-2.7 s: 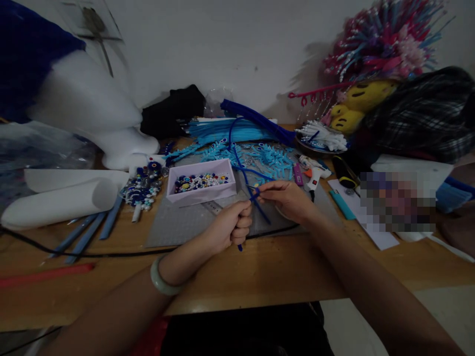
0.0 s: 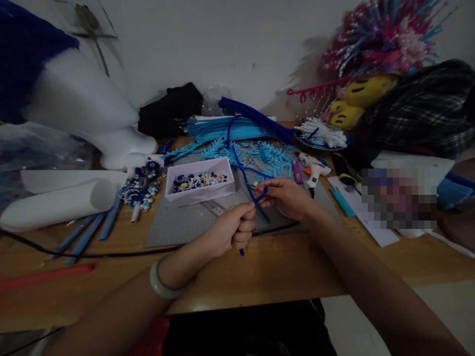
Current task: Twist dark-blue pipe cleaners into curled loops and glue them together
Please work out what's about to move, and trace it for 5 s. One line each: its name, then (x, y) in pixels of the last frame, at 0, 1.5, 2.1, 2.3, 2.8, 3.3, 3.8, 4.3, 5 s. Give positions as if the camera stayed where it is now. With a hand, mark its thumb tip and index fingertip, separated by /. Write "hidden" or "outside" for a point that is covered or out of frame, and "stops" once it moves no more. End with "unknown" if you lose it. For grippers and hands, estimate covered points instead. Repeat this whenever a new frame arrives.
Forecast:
dark-blue pipe cleaner stem: (251, 210) (247, 209) (247, 209) (247, 208) (246, 206) (250, 208) (246, 205) (249, 208) (256, 218)
left hand: (254, 204)/(242, 219) (250, 203)/(237, 216) (249, 202)/(237, 214) (250, 202)/(238, 214) (248, 201)/(236, 213) (254, 203)/(243, 218) (249, 199)/(237, 213) (253, 200)/(249, 211) (257, 216)/(248, 227)
right hand: (260, 190)/(258, 189) (261, 198)/(259, 189) (258, 196)/(258, 191) (257, 193)/(257, 189) (259, 191)/(257, 193) (259, 188)/(262, 192) (260, 191)/(255, 188) (261, 186)/(258, 186) (263, 194)/(260, 201)

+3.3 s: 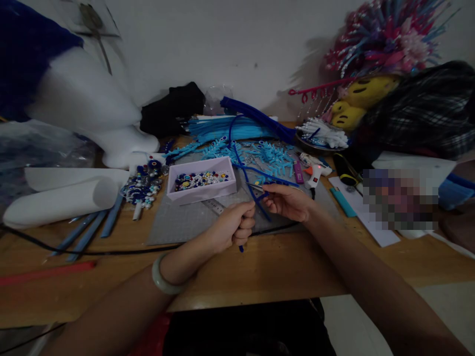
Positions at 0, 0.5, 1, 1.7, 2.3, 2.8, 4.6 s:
dark-blue pipe cleaner stem: (252, 208) (247, 205) (251, 208) (258, 217) (253, 264) (250, 203) (247, 197)
left hand: (255, 203)/(244, 217) (250, 198)/(238, 212) (255, 199)/(251, 211) (258, 215)/(249, 226) (265, 262)/(244, 267) (241, 189)/(257, 195) (224, 186)/(232, 184)
right hand: (261, 187)/(263, 192) (261, 190)/(257, 187) (263, 185)/(260, 186) (265, 193)/(262, 200) (269, 239)/(263, 253) (267, 175)/(263, 178) (429, 173)/(410, 183)

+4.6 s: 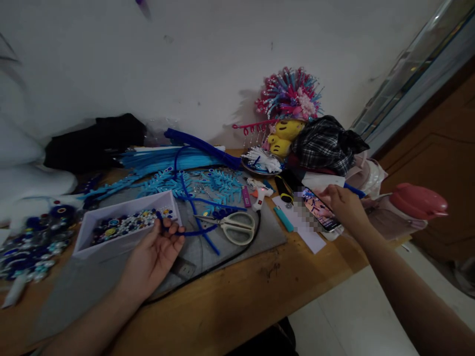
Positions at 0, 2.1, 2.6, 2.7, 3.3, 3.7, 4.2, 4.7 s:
dark-blue pipe cleaner stem: (189, 233) (188, 241) (189, 244) (192, 246) (208, 238) (208, 239) (214, 243) (222, 254)
smartphone: (319, 209) (319, 211) (312, 219) (316, 211) stops
left hand: (162, 226)/(167, 224) (162, 225)/(170, 234) (170, 232)/(171, 240) (173, 235)/(173, 245) (203, 243)/(207, 240) (200, 237)/(196, 242) (203, 242)/(192, 260) (208, 262)/(199, 276)
right hand: (328, 188)/(321, 196) (341, 182)/(329, 194) (305, 194)/(298, 211) (266, 222)/(261, 231) (230, 209)/(232, 214) (231, 210)/(233, 216) (238, 206)/(238, 214) (239, 208)/(239, 215)

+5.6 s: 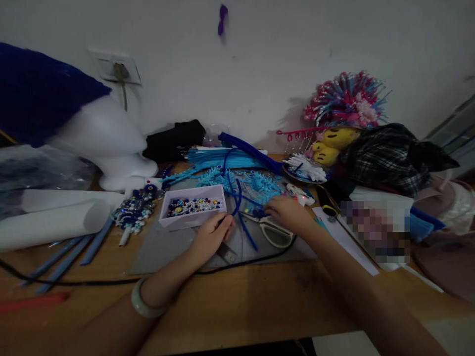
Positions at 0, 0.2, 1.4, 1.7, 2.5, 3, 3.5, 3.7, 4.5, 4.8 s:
dark-blue pipe cleaner stem: (235, 210) (233, 207) (241, 215) (243, 216) (241, 219) (235, 214) stops
curled dark-blue pipe cleaner loops: (260, 213) (261, 211) (257, 200) (257, 206) (259, 209) (254, 212) (246, 219) (245, 219) (245, 221) (245, 223)
left hand: (233, 217)/(234, 228) (230, 215)/(233, 224) (231, 223)/(232, 230) (231, 225)/(231, 235) (231, 221)/(231, 227) (246, 219)/(242, 215) (236, 215)/(234, 213) stops
right hand: (267, 208)/(263, 209) (267, 214)/(266, 214) (256, 201)/(259, 205) (255, 205)/(260, 203) (256, 202)/(259, 205) (250, 208)/(253, 209) (245, 213)/(246, 216) (249, 210)/(249, 215) (251, 215)/(252, 211) (251, 216)/(253, 214)

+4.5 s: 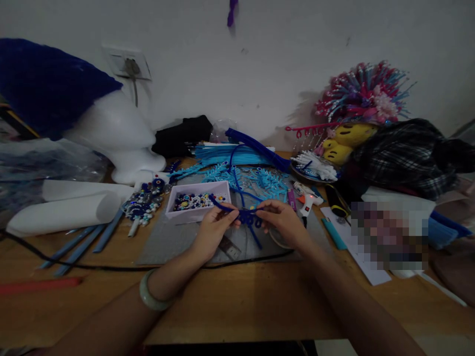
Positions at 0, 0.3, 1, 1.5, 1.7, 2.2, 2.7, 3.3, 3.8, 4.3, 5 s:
dark-blue pipe cleaner stem: (235, 211) (236, 211) (206, 191) (218, 198) (231, 207) (244, 222) (247, 230) stops
curled dark-blue pipe cleaner loops: (249, 219) (250, 221) (224, 196) (237, 205) (246, 217) (259, 246) (247, 247) stops
thin metal wire: hidden hidden hidden hidden hidden hidden (248, 210) (245, 207) (248, 213) (247, 221) (243, 212)
left hand: (239, 212)/(236, 210) (240, 213)/(238, 210) (214, 190)/(212, 188) (224, 198)/(221, 196) (236, 208)/(233, 206) (253, 229)/(248, 230) (240, 213)/(241, 211) (223, 205)/(230, 203) (230, 211)/(237, 212) (234, 210)/(237, 216) (214, 200)/(218, 202)
right hand: (256, 213)/(257, 209) (256, 214)/(259, 212) (249, 230)/(250, 231) (260, 239)/(262, 241) (276, 216)/(280, 221) (256, 232)/(259, 235) (256, 226)/(258, 226) (276, 199)/(259, 199) (265, 207)/(263, 207) (262, 210)/(261, 213) (266, 210)/(270, 210)

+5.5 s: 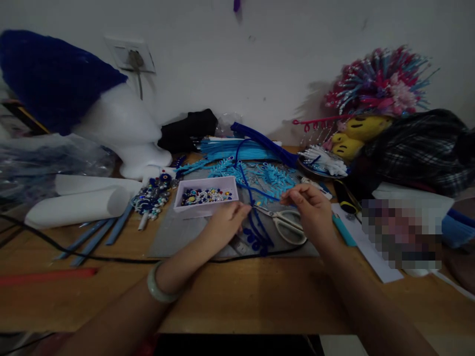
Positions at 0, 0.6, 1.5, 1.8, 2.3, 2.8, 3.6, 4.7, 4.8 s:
dark-blue pipe cleaner stem: (255, 226) (249, 213) (248, 202) (245, 201) (251, 206) stops
curled dark-blue pipe cleaner loops: (255, 242) (240, 247) (264, 226) stops
thin metal wire: (270, 203) (268, 198) (258, 205) (256, 203) (261, 203) (258, 203) (256, 206) stops
left hand: (252, 208)/(250, 216) (250, 217)/(249, 220) (244, 196)/(242, 194) (240, 197)/(240, 194) (248, 207)/(249, 204) (233, 196)/(233, 197) (227, 193)/(234, 204) (239, 197)/(242, 203) (239, 198)/(241, 203)
right hand: (290, 192)/(290, 195) (286, 196)/(287, 196) (269, 213)/(273, 213) (270, 206)/(275, 209) (275, 197)/(277, 195) (277, 194)/(277, 197) (280, 197)/(279, 200) (273, 198)/(268, 200) (275, 198)/(272, 200)

